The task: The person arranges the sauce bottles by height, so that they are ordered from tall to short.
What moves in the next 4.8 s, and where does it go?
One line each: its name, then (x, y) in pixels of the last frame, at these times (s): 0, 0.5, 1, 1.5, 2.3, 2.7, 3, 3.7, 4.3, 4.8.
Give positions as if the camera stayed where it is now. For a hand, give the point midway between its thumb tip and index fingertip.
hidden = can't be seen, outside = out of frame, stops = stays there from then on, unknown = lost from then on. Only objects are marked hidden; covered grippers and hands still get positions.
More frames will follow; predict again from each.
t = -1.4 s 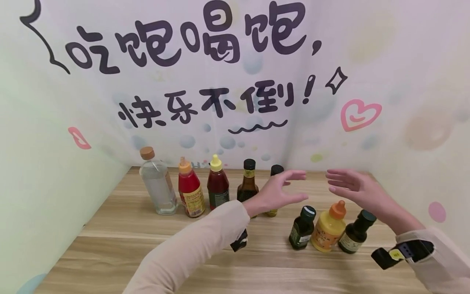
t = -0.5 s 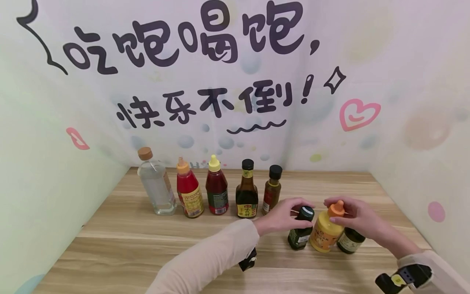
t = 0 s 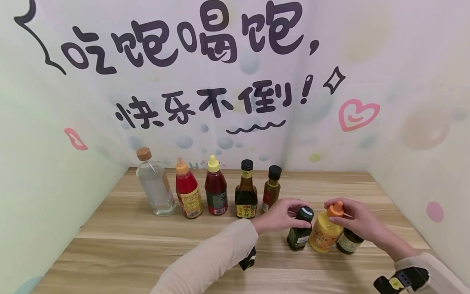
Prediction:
yellow squeeze bottle with orange cap: (326, 229) (325, 224) (317, 202) (301, 194) (291, 194) stops
right hand: (325, 211) (324, 206) (314, 184) (298, 179) (287, 181) (285, 181) (286, 181) (311, 172) (347, 195) (351, 211)

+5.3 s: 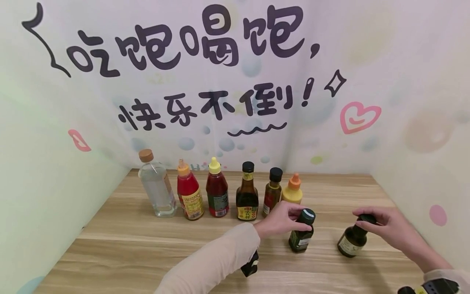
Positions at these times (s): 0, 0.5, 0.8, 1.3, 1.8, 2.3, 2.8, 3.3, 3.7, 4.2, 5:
small dark green square bottle: (301, 231) (309, 219) (313, 210) (315, 207) (313, 205) (314, 207) stops
dark round bottle with cream label: (355, 237) (356, 236) (354, 236) (355, 234) (354, 235) (353, 234) (354, 234) (356, 234) (356, 233) (358, 232) (358, 227)
left hand: (309, 218) (317, 207) (323, 199) (326, 196) stops

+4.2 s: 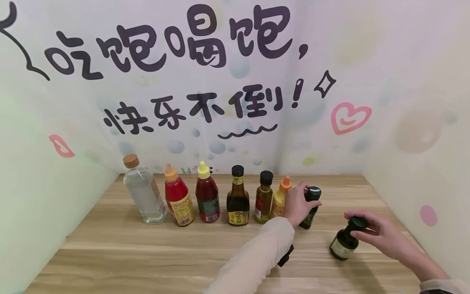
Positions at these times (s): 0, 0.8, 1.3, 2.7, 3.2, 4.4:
dark round bottle with cream label: (347, 239) (346, 234) (345, 216) (329, 206) stops
right hand: (346, 223) (347, 216) (346, 198) (328, 189) stops

